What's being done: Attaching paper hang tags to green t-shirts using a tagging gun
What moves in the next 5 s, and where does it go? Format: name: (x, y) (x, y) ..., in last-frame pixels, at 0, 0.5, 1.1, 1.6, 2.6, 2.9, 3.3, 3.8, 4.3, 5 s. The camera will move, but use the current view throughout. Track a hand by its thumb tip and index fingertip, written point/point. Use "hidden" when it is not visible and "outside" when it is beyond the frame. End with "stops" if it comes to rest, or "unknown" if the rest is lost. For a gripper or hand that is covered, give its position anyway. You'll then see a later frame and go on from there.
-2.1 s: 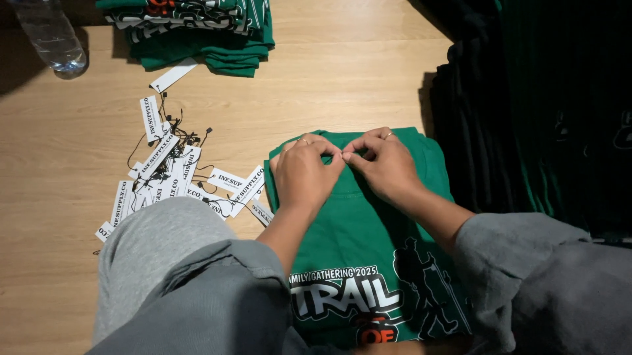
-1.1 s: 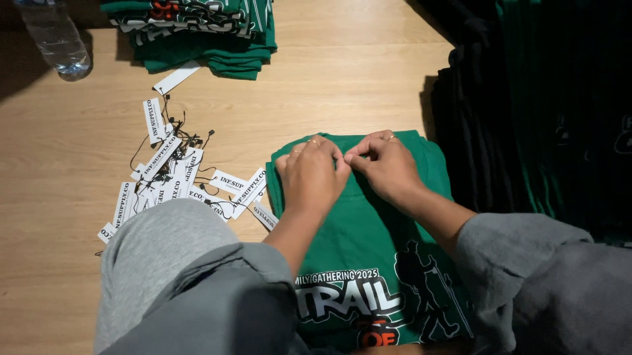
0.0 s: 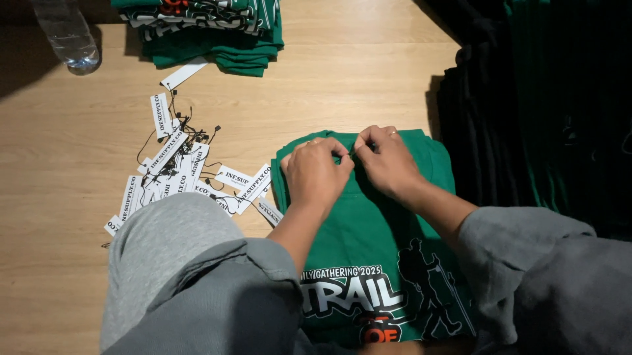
white paper hang tag with black string: hidden hidden (335, 166) (363, 185) (328, 159) (332, 159) (333, 162) (332, 161) stops
left hand: (343, 159)/(343, 160) (342, 159)/(340, 161) (348, 189)/(322, 150) (379, 228)/(355, 161) (330, 163)/(329, 190) (334, 166)/(329, 193) (335, 166)/(327, 198) (335, 166)/(328, 196) (329, 162)/(328, 196) (330, 160)/(327, 196)
right hand: (356, 147)/(358, 149) (430, 123)/(434, 128) (378, 172)/(384, 160) (383, 178)/(383, 172) (361, 184)/(370, 180) (349, 203)/(369, 184) (341, 217)/(366, 204) (344, 220)/(371, 206) (350, 209)/(373, 187) (350, 196)/(368, 154)

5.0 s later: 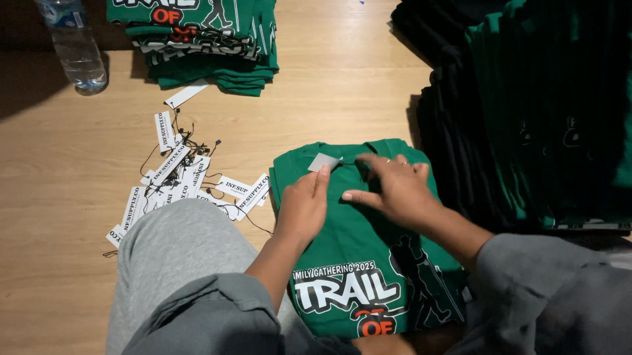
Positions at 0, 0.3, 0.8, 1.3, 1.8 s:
white paper hang tag with black string: (324, 164) (324, 164) (331, 169) (345, 181) (349, 188)
left hand: (325, 164)/(323, 198) (327, 165)/(324, 197) (337, 172)/(335, 188) (333, 164)/(344, 171) (335, 191)/(345, 165)
right hand: (344, 197)/(359, 161) (348, 197)/(351, 181) (342, 197)/(361, 186) (358, 190)/(359, 188) (376, 208)/(371, 177)

